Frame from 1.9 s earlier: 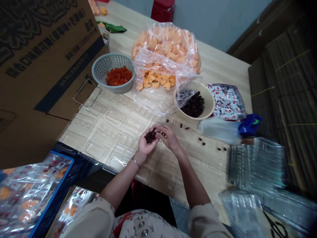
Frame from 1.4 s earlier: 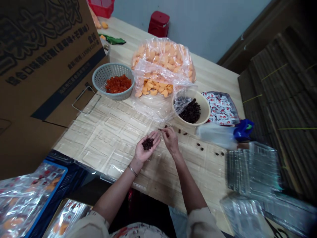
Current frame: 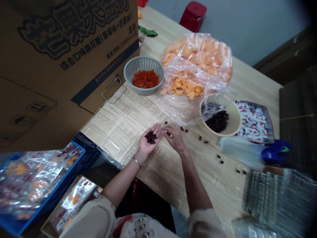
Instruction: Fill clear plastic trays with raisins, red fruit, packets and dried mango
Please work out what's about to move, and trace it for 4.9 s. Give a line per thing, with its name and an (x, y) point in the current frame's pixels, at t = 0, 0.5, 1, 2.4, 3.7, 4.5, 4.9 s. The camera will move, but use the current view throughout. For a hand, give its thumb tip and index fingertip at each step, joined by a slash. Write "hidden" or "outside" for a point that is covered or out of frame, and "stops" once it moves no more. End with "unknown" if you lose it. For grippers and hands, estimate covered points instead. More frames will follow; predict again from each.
handful of dark raisins: (151, 138) (149, 135) (141, 133) (130, 124) (126, 121) stops
left hand: (150, 130)/(155, 123) (149, 127)/(153, 120) (140, 126)/(144, 119) (129, 119)/(131, 112) (125, 116)/(127, 109) stops
right hand: (162, 131)/(160, 130) (156, 135)/(153, 135) (160, 118)/(158, 121) (144, 113)/(142, 113) (150, 107)/(148, 108) (146, 105)/(144, 107) (129, 119)/(126, 118)

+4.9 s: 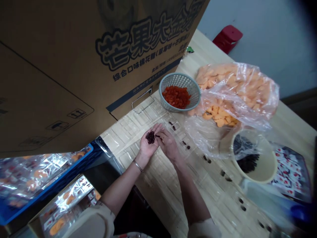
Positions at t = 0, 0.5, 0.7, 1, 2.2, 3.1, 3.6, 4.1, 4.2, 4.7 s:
handful of dark raisins: (150, 138) (140, 140) (140, 139) (137, 135) (135, 138) (135, 144) (120, 151) (112, 158) (113, 158) (110, 159)
left hand: (151, 131)/(156, 124) (141, 133)/(146, 125) (140, 133)/(144, 125) (137, 128)/(142, 120) (134, 129)/(140, 123) (134, 134)/(139, 129) (119, 143)/(120, 138) (111, 149)/(112, 145) (112, 149)/(113, 144) (109, 150)/(110, 145)
right hand: (158, 138)/(154, 136) (162, 114)/(160, 113) (160, 113)/(158, 114) (150, 126)/(148, 125) unknown

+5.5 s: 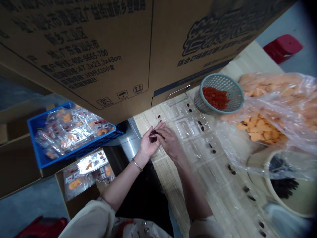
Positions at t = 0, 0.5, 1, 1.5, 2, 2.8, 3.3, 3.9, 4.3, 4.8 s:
handful of dark raisins: (153, 138) (143, 147) (148, 151) (162, 155) (148, 158) (152, 168) (155, 171) (177, 180) (165, 179) (180, 186)
left hand: (153, 127)/(161, 122) (144, 138)/(148, 131) (150, 142)/(154, 135) (163, 144)/(171, 139) (149, 147)/(156, 142) (154, 155)/(161, 150) (157, 158)/(164, 153) (178, 164)/(189, 163) (166, 168)/(173, 163) (181, 170)/(192, 168)
right hand: (157, 135)/(153, 131) (173, 137)/(171, 137) (174, 140)/(171, 140) (173, 153)/(169, 148) (177, 147)/(173, 146) (190, 167)/(187, 166) (185, 168)/(181, 166) (185, 188)/(179, 181) (196, 178)/(192, 177) (191, 192)/(186, 182)

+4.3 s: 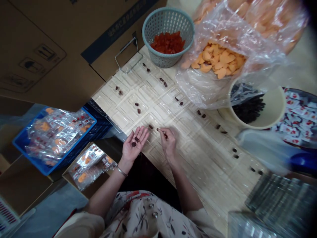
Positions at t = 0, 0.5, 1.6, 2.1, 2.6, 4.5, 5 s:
handful of dark raisins: (135, 142) (146, 142) hidden hidden hidden hidden hidden
handful of dark raisins: hidden hidden hidden hidden hidden (195, 155) (190, 164)
left hand: (133, 133)/(139, 126) (144, 128)/(155, 124) (162, 139)/(173, 138) (169, 122)/(175, 116) (289, 112)/(283, 115) (196, 155)/(197, 150) (192, 165)/(191, 157)
right hand: (160, 131)/(158, 132) (151, 142)/(147, 136) (169, 157)/(164, 154) (189, 149)/(182, 145) (209, 172)/(202, 165) unknown

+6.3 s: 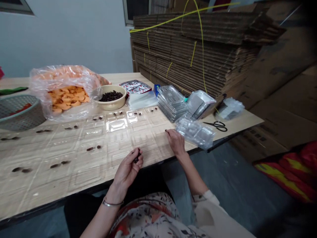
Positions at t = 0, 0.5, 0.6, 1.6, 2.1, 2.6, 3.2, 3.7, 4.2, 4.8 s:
handful of dark raisins: (137, 157) (141, 152) (141, 154) (132, 154) (132, 155) (129, 153) (127, 156) (123, 156) (120, 161) (111, 161)
left hand: (140, 150)/(139, 149) (142, 147)/(145, 145) (144, 146)/(146, 145) (129, 149)/(133, 144) (131, 150)/(133, 144) (126, 148)/(132, 144) (124, 151)/(130, 145) (120, 151)/(124, 147) (118, 155)/(118, 152) (104, 155)/(112, 148)
right hand: (168, 133)/(165, 132) (157, 137)/(155, 136) (147, 148)/(144, 146) (135, 152)/(131, 152) (139, 149)/(134, 149) (142, 141)/(138, 141) (135, 147)/(135, 148) (130, 148)/(127, 146) (120, 155)/(120, 155) (117, 143)/(116, 144)

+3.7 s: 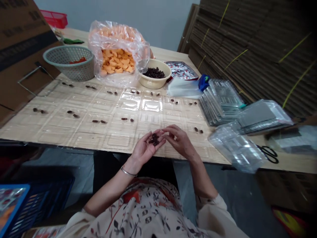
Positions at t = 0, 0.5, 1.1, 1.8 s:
handful of dark raisins: (154, 139) (150, 142) (142, 138) (135, 138)
left hand: (152, 133)/(158, 131) (149, 136)/(152, 133) (138, 131)/(146, 127) (132, 132)/(140, 127)
right hand: (164, 134)/(161, 132) (153, 137)/(153, 137) (151, 124)/(150, 124) (151, 118)/(149, 120)

